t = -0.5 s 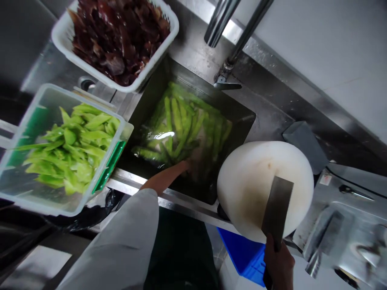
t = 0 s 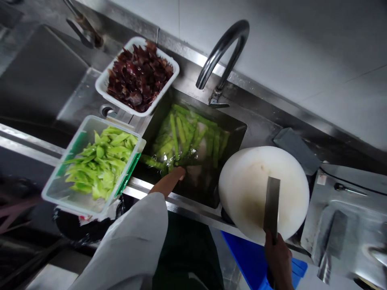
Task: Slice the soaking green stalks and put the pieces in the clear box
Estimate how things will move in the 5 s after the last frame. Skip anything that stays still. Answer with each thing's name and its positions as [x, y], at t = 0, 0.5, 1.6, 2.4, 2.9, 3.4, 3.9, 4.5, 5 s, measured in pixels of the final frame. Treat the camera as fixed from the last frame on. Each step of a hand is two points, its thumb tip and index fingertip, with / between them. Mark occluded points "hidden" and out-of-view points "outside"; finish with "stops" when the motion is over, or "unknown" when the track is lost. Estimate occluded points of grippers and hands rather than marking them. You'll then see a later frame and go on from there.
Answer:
steel cleaver: [272, 209] [270, 208] [284, 215] [274, 207] [269, 199] [260, 193] [257, 193] [268, 197] [259, 201]
green vegetable stalk: hidden [191, 172] [252, 193] [257, 194] [256, 198] [257, 198] [256, 195] [250, 189] [258, 202]
right hand: [266, 230]/[264, 234] [266, 229]/[264, 236] [299, 248]/[290, 235] [289, 239]/[281, 233] [280, 230]/[274, 225] [270, 220]/[264, 216] [267, 224]/[261, 219] [276, 222]/[271, 221] [270, 229]/[264, 225]

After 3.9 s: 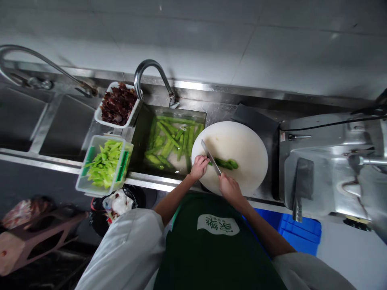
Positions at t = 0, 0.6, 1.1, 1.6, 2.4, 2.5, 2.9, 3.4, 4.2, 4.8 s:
steel cleaver: [212, 159] [225, 161] [218, 166] [214, 163] [211, 157] [213, 159] [219, 165] [219, 165] [218, 165] [215, 164]
green vegetable stalk: [218, 163] [207, 158] [213, 165] [212, 165] [213, 168] [212, 167] [213, 166] [215, 170] stops
left hand: [206, 163]/[211, 162] [210, 160]/[207, 156] [212, 166]/[213, 167] [213, 166]/[215, 167] stops
right hand: [221, 178]/[221, 178] [231, 177]/[233, 179] [228, 184]/[228, 184] [228, 184]/[227, 182] [221, 173]/[222, 174] [224, 173]/[225, 174] [229, 183]/[229, 185] stops

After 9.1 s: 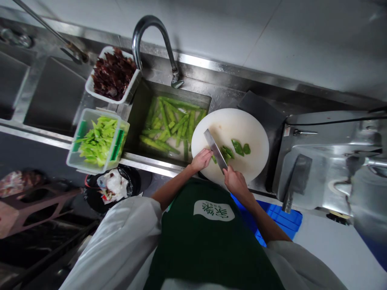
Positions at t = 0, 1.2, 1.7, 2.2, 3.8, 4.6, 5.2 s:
steel cleaver: [216, 150] [210, 143] [225, 139] [213, 152] [264, 190] [222, 184] [222, 166]
green vegetable stalk: [214, 158] [214, 158] [220, 157] [229, 153] [227, 151] [226, 151] [201, 150]
left hand: [211, 157]/[215, 154] [211, 158]/[215, 156] [210, 156]/[210, 155] [233, 173]/[239, 163] [228, 144]/[226, 144] [233, 148]/[237, 145] [201, 148]/[194, 149]
right hand: [225, 170]/[226, 172] [218, 162]/[219, 163] [231, 161]/[232, 163] [229, 173]/[231, 170] [272, 215]/[273, 215] [242, 201]/[238, 197] [233, 185]/[231, 186]

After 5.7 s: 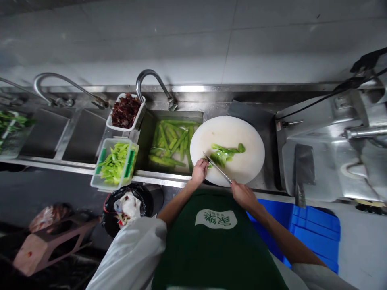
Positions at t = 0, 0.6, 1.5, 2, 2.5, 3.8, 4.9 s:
steel cleaver: [219, 169] [219, 168] [218, 169] [216, 169] [215, 169] [216, 170] [216, 177]
green vegetable stalk: [209, 163] [208, 162] [206, 163] [207, 162] [206, 161] [206, 162] [224, 155]
left hand: [208, 163]/[210, 164] [208, 165]/[211, 162] [206, 166]/[210, 163] [205, 166]/[208, 164] [204, 166]/[207, 164] [203, 167]/[206, 164] [228, 149]/[227, 149]

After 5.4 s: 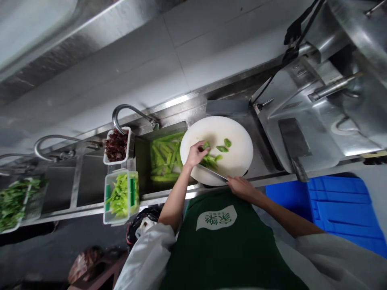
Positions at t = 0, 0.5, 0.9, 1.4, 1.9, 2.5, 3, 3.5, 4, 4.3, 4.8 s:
steel cleaver: [215, 172] [212, 170] [211, 173] [205, 168] [204, 171] [200, 169] [197, 165] stops
green vegetable stalk: [206, 146] [199, 168] stops
left hand: [208, 150]/[205, 145] [199, 166]/[195, 164] [200, 168]/[203, 168] [200, 169]/[203, 167] [200, 169]/[203, 167] [199, 170]/[202, 167] stops
right hand: [229, 184]/[229, 184] [228, 181]/[230, 183] [232, 189]/[229, 188] [228, 185]/[224, 183] [223, 183]/[221, 181] [220, 180]/[217, 178] [216, 180]/[213, 177] [214, 179]/[211, 176] stops

